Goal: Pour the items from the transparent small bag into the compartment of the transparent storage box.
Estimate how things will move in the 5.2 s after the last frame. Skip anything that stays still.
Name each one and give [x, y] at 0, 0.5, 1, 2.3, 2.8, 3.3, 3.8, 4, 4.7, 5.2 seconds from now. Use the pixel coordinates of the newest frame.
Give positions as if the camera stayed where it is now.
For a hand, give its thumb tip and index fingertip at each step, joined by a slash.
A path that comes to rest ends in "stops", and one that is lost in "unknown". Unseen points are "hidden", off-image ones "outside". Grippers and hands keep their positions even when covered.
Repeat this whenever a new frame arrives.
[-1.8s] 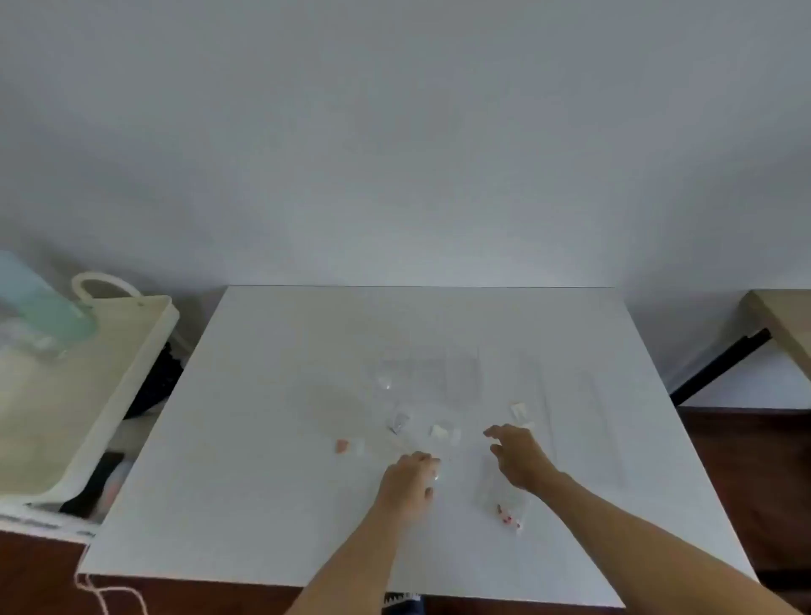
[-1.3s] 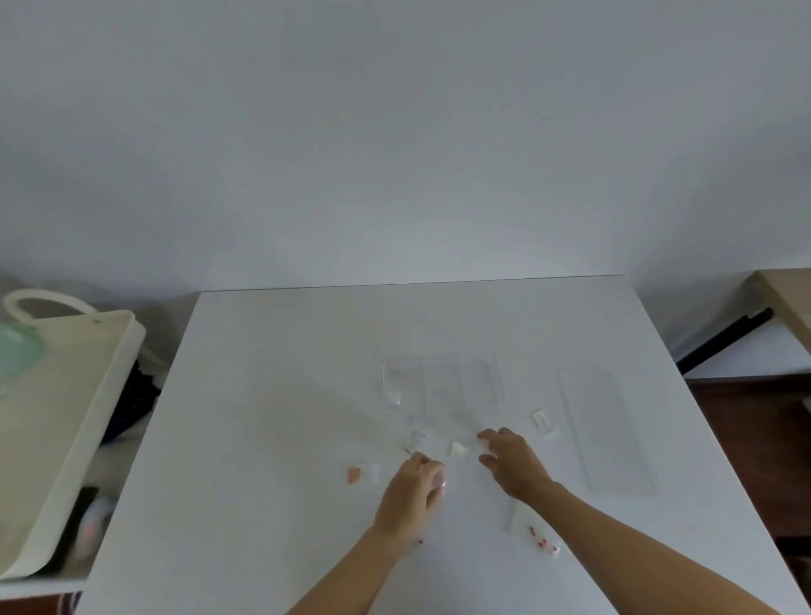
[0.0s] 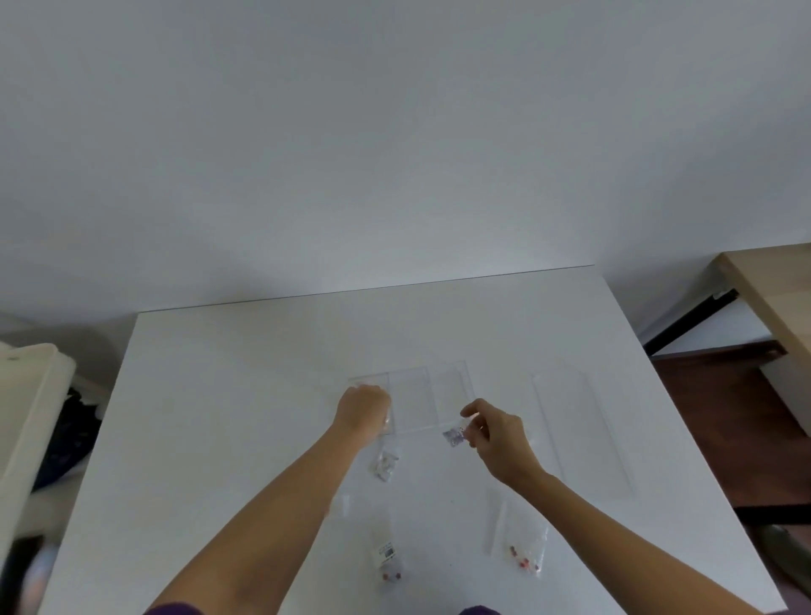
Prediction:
small bag with orange item: [341, 505] [341, 505] [341, 505] [341, 505] [341, 505] [341, 505] [341, 505] [336, 508] [335, 488] [374, 416]
small bag with white card: [455, 435] [423, 391] [419, 411] hidden hidden hidden hidden hidden hidden hidden
small bag with white card: hidden hidden hidden [517, 425] [520, 432] [522, 425] [467, 411] [432, 408] [413, 409] hidden
small bag with silvery item: [385, 464] [392, 458] [390, 467] [421, 395] [422, 407] [420, 413] [420, 413] hidden hidden hidden
left hand: [375, 411]/[377, 411] [386, 454]/[392, 447] [375, 475]/[387, 458] [410, 395]/[422, 397] [412, 410]/[410, 407] [408, 405]/[408, 383] [323, 490]/[320, 463] [328, 514]/[332, 487] [330, 491]/[339, 489] [366, 416]/[369, 418]
right hand: [474, 428]/[465, 423] [437, 383]/[430, 388] [434, 392]/[418, 401] [516, 442]/[526, 423] [527, 443]/[526, 442] [530, 437]/[524, 435] [483, 404]/[478, 395] [442, 400]/[444, 401] [421, 400]/[417, 402] [448, 420]/[436, 394]

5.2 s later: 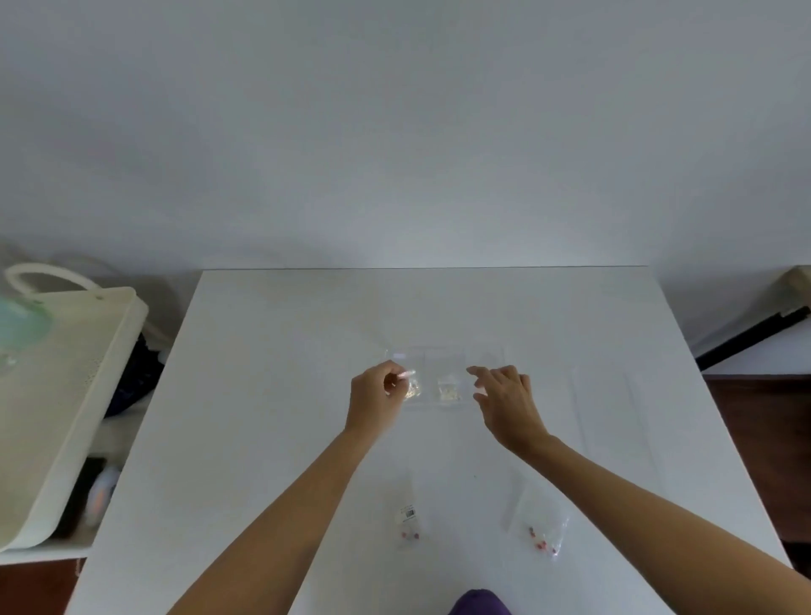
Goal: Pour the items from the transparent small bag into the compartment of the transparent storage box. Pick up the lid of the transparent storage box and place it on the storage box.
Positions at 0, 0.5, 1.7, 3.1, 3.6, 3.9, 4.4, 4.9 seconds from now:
clear bag with red beads: [540, 524] [540, 524] [535, 488] [479, 376] hidden hidden hidden hidden
clear bag with dark beads: [408, 520] [408, 520] [406, 518] [436, 406] [483, 375] [485, 384] [482, 384] [478, 384]
small bag with orange item: [409, 383] [454, 393] stops
left hand: [402, 381]/[404, 383] [447, 387]/[447, 383] [419, 522]/[399, 463] [419, 397]/[418, 397] [459, 364]/[473, 355] [471, 368]/[481, 358] [533, 357]/[540, 346] [593, 444]/[582, 409]
right hand: [480, 396]/[470, 371] [526, 499]/[538, 456] [541, 471]/[531, 462] [485, 378]/[490, 355] [503, 379]/[503, 379] [503, 379]/[504, 379] [568, 375]/[557, 383] [647, 442]/[650, 427]

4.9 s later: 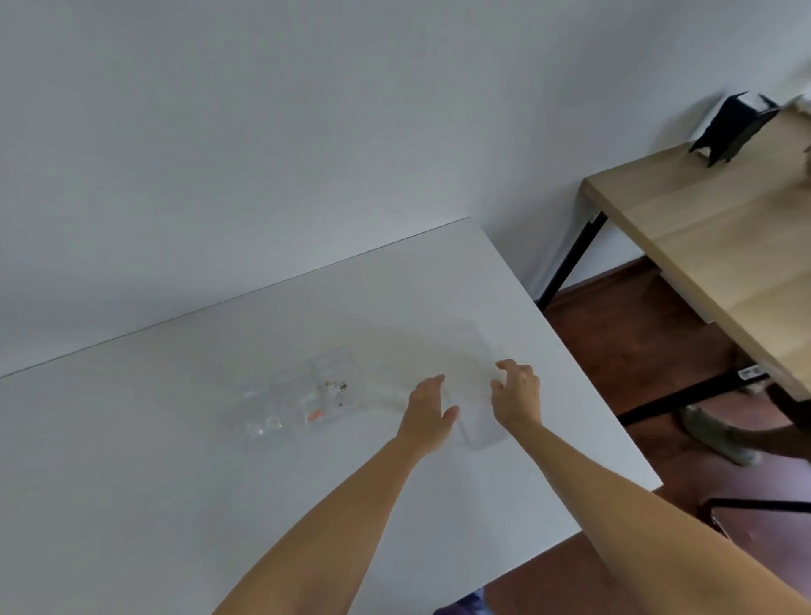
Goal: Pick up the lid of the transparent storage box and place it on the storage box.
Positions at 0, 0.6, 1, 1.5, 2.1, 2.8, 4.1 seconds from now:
clear plastic box lid: [473, 384] [479, 381] [447, 379] [423, 373] [332, 396] [297, 397] [301, 395]
left hand: [453, 406]/[439, 375] [491, 455]/[457, 366] [444, 451]/[435, 371] [414, 402]/[412, 381] [283, 408]/[255, 408] [218, 423]/[223, 439] [224, 417]/[226, 410]
right hand: [498, 383]/[499, 367] [504, 388]/[493, 391] [474, 394]/[472, 393] [438, 346]/[444, 340] [389, 377]/[384, 364] [353, 365]/[356, 367] [353, 359]/[365, 381]

